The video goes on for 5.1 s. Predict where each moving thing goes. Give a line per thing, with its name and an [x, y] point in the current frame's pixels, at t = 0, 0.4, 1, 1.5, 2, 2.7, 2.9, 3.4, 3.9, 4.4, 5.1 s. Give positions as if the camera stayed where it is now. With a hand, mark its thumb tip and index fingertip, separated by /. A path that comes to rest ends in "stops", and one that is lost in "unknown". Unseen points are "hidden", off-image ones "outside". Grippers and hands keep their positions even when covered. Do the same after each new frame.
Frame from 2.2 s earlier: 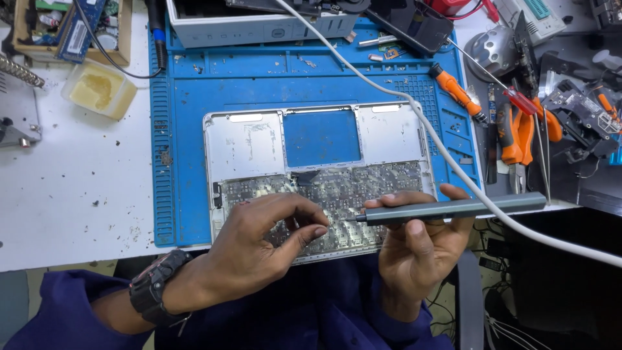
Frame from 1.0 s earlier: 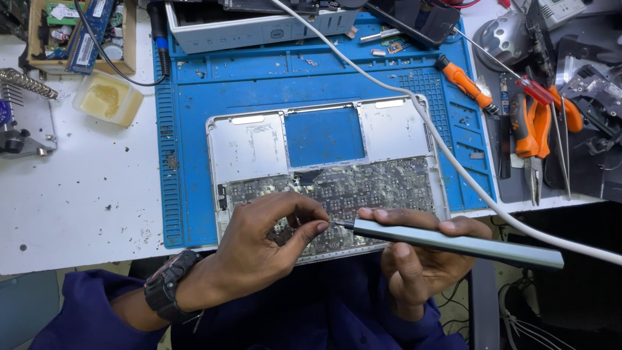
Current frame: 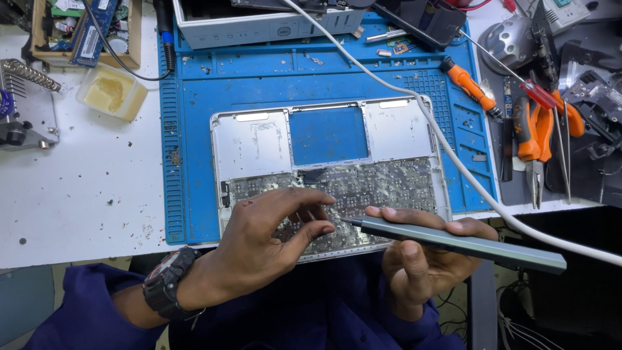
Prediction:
grey-green electric pen screwdriver: [459, 244] [491, 249] [484, 267] [445, 249] [428, 245] [401, 252] [399, 249] [396, 249] [392, 253] [391, 256] [582, 248]
left hand: [332, 231]/[333, 198] [336, 251]/[334, 221] [314, 244]/[333, 223] [325, 247]/[334, 215] [340, 240]/[351, 205] [322, 249]/[334, 214] [322, 247]/[333, 212] [324, 247]/[333, 213] [326, 248]/[335, 212] [323, 242]/[333, 213] [316, 252]/[331, 219]
right hand: [411, 240]/[451, 229] [440, 245]/[551, 215] [417, 265]/[560, 249] [391, 249]/[504, 250] [378, 244]/[469, 223] [355, 248]/[407, 213] [351, 242]/[377, 224] [347, 242]/[367, 230] [345, 242]/[364, 232] [345, 247]/[356, 238] [539, 219]/[579, 218]

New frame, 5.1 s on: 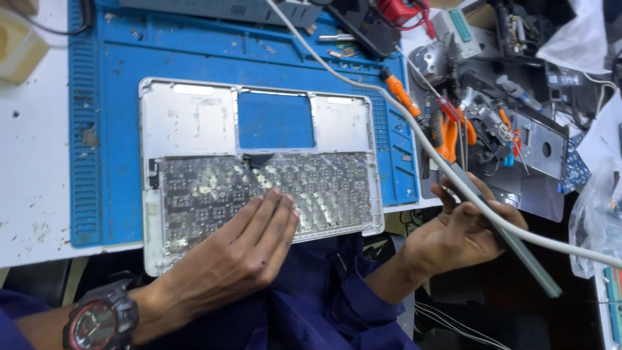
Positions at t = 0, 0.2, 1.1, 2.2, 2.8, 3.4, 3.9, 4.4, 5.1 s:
grey-green electric pen screwdriver: [502, 227] [472, 196] [447, 167] [444, 164] [443, 163] [445, 169] [450, 176] [439, 233] [357, 257]
left hand: [281, 245]/[296, 210] [275, 229]/[301, 195] [282, 227]/[310, 188] [277, 229]/[310, 191] [277, 229]/[309, 191] [274, 229]/[308, 191] [275, 230]/[308, 192] [280, 227]/[285, 185] [257, 221]/[255, 202]
right hand: [475, 205]/[496, 205] [453, 167]/[465, 168] [437, 150]/[440, 139] [431, 147]/[434, 140] [428, 149]/[435, 139] [431, 151]/[435, 140] [438, 158]/[438, 145] [421, 228]/[422, 200] [335, 258]/[328, 229]

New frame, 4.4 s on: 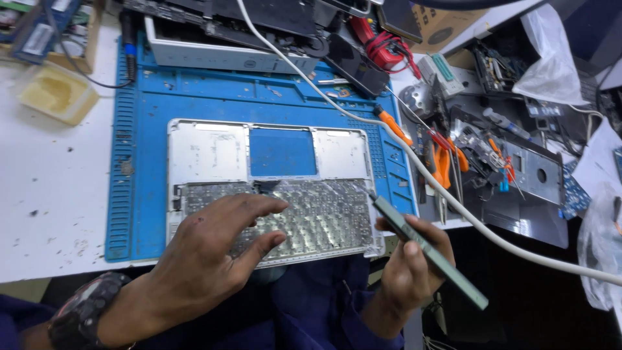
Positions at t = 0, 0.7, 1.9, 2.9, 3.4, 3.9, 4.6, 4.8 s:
grey-green electric pen screwdriver: [428, 251] [350, 270] [368, 270] [410, 250] [383, 225] [391, 251] [400, 263] [399, 263]
left hand: [281, 242]/[285, 206] [261, 238]/[260, 221] [110, 209]/[141, 215] [283, 264]/[288, 258] [285, 248]/[291, 244] stops
right hand: [411, 246]/[412, 220] [329, 271]/[324, 246] [354, 274]/[349, 248] [396, 256]/[394, 235] [373, 235]/[381, 192] [367, 259]/[392, 219] [368, 268]/[404, 232] [367, 269]/[403, 233]

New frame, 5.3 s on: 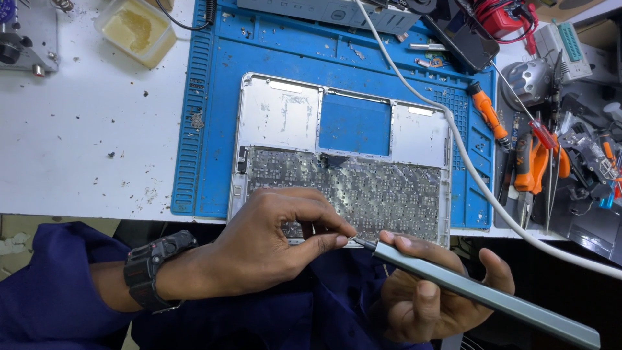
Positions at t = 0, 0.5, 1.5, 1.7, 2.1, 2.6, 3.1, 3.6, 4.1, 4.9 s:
grey-green electric pen screwdriver: [479, 294] [493, 283] [491, 291] [491, 289] [484, 281] [497, 277] [496, 252] [466, 222] [455, 222] [445, 220]
left hand: [350, 239]/[356, 236] [343, 232]/[359, 205] [341, 236]/[339, 244] [342, 239]/[342, 246] [343, 242]/[343, 248] [336, 239]/[354, 218] [315, 224]/[349, 197] [323, 228]/[344, 200] [329, 237]/[347, 201] [328, 233]/[346, 199]
right hand: [430, 283]/[488, 256] [446, 278]/[517, 248] [435, 289]/[534, 251] [438, 290]/[533, 252] [438, 285]/[520, 245] [448, 276]/[539, 238] [578, 237]/[469, 243] [404, 212]/[507, 195] [398, 214]/[495, 194] [388, 213]/[474, 193]

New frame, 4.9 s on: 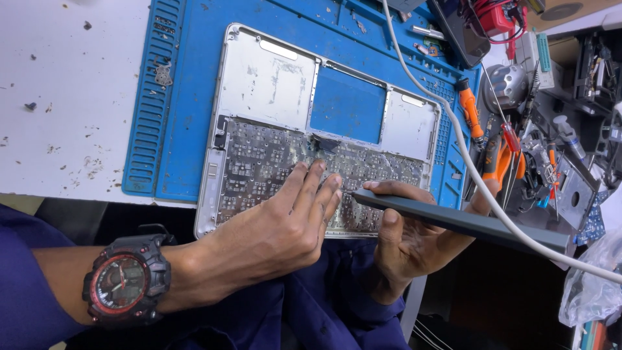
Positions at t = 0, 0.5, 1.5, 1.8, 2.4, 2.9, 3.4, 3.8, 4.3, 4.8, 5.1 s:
grey-green electric pen screwdriver: [455, 221] [454, 221] [460, 212] [461, 214] [487, 225] [483, 210] [490, 217] [470, 218] [468, 220] stops
right hand: [391, 208]/[489, 196] [389, 210]/[478, 192] [393, 204]/[443, 186] [393, 204]/[444, 191] [425, 210]/[479, 204] [446, 213]/[482, 191] [454, 221]/[497, 198] [440, 223]/[475, 193] [437, 228]/[476, 196] stops

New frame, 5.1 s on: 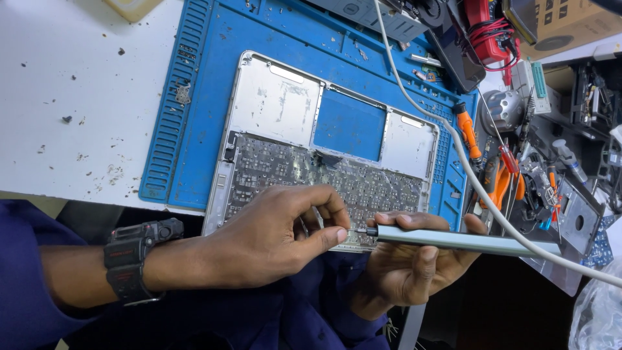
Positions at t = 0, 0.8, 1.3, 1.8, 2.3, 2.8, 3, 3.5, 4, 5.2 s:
grey-green electric pen screwdriver: [464, 242] [466, 254] [465, 255] [464, 255] [466, 254] [470, 251] [484, 259] [473, 258] [472, 259] [475, 254]
left hand: [346, 234]/[345, 236] [344, 230]/[341, 229] [340, 229]/[339, 225] [337, 229]/[338, 223] [337, 228]/[339, 223] [338, 231]/[349, 209] [339, 234]/[344, 212] [339, 230]/[339, 232] [341, 230]/[341, 236] [336, 234]/[339, 221]
right hand: [432, 248]/[470, 219] [426, 256]/[472, 230] [421, 256]/[471, 231] [411, 250]/[475, 229] [410, 249]/[476, 228] [416, 247]/[479, 226] [429, 255]/[498, 236] [422, 256]/[489, 231] [418, 258]/[486, 232] [422, 250]/[494, 228]

